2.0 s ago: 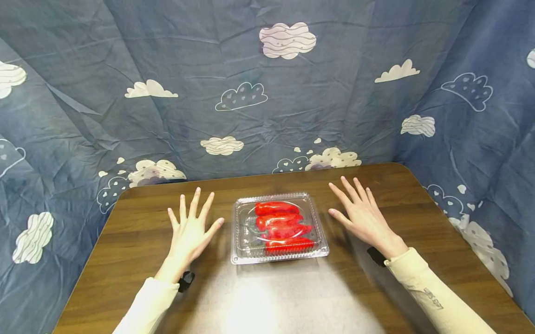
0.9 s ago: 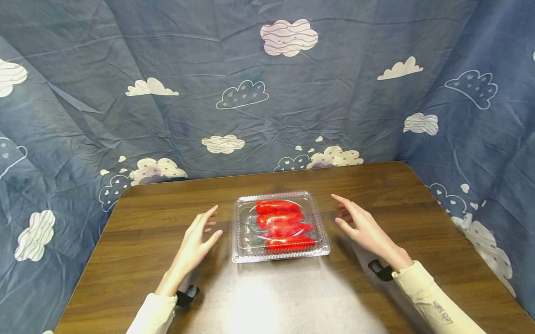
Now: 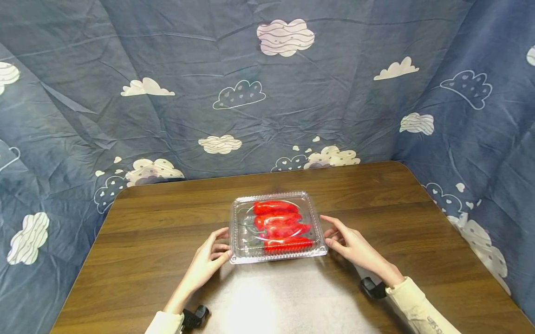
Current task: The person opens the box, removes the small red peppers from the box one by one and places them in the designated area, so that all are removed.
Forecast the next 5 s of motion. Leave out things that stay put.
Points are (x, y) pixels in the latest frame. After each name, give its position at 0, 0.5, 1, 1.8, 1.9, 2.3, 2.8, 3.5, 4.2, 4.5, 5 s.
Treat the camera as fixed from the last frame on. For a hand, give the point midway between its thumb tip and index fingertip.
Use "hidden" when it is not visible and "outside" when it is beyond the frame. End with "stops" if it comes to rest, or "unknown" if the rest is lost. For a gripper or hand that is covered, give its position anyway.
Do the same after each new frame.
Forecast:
left hand: (239, 239) (241, 243) (241, 245) (241, 248) (241, 247) (241, 243) (242, 242) (242, 248) stops
right hand: (329, 228) (327, 234) (327, 235) (330, 240) (330, 240) (327, 238) (323, 238) (323, 243) stops

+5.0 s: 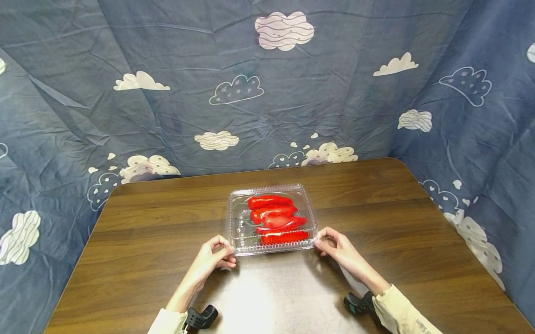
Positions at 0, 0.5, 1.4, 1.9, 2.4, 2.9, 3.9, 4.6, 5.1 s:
clear plastic clamshell box: (272, 219) (272, 218) (271, 217) (271, 217) (269, 216) (264, 217) (260, 215) (258, 212) (256, 210)
left hand: (241, 248) (242, 248) (235, 238) (237, 227) (237, 224) (233, 227) (229, 233) stops
right hand: (323, 241) (322, 220) (320, 206) (319, 194) (316, 187) (312, 182) (312, 178) (303, 177) (298, 176)

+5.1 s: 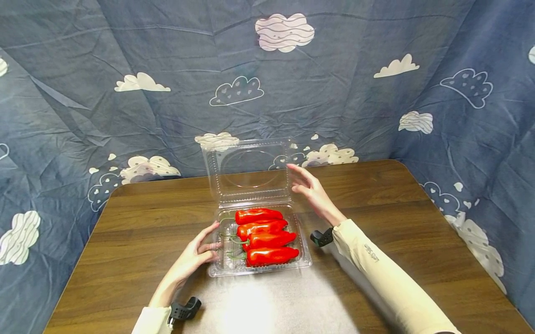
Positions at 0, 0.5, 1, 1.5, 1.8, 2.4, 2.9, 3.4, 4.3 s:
clear plastic clamshell box: (256, 212) (252, 212) (247, 213) (244, 219) (245, 222) stops
small red pepper: (272, 240) (272, 240) (272, 240) (272, 240) (272, 240) (272, 240) (272, 240) (272, 240) (259, 245)
left hand: (226, 238) (222, 238) (217, 239) stops
right hand: (298, 177) (294, 178) (289, 180) (286, 184) (287, 187) (291, 187) (281, 196) (275, 211) (264, 240)

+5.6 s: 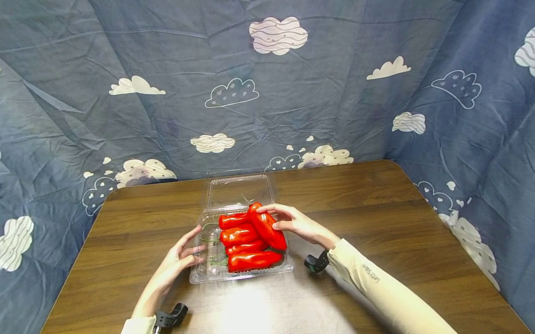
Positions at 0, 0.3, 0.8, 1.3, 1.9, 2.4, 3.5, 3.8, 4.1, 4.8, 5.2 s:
small red pepper: (267, 227) (275, 222) (287, 217) (296, 218) stops
right hand: (272, 219) (281, 213) (295, 208) (304, 209) (302, 213) (303, 213) (303, 207) (294, 210) (285, 219) (266, 246) (260, 258)

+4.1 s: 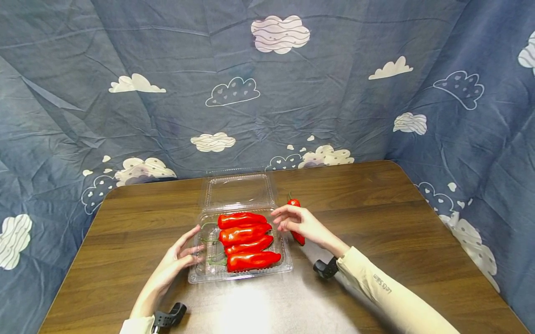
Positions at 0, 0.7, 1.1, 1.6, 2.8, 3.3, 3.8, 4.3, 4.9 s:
small red pepper: (252, 262) (252, 262) (252, 261) (252, 262) (255, 247) (260, 240) (290, 216) (308, 213) (316, 215)
right hand: (285, 219) (266, 246) (260, 259) (260, 260) (263, 242) (266, 232) (298, 210) (315, 205) (322, 206)

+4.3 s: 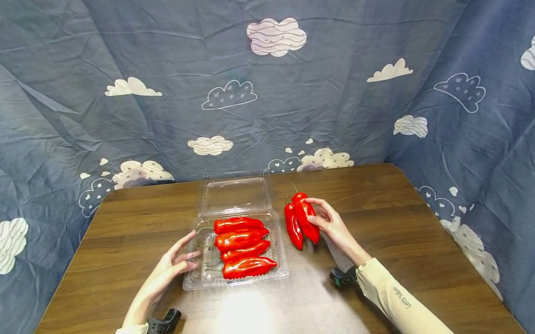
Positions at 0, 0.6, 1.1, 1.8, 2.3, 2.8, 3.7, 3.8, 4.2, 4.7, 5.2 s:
small red pepper: (240, 238) (240, 238) (240, 238) (240, 238) (240, 238) (240, 238) (240, 245) (240, 245) (242, 246) (243, 250) (244, 252)
right hand: (313, 209) (320, 210) (315, 216) (318, 208) (292, 216) (264, 227) (248, 242) (249, 243) (252, 244) stops

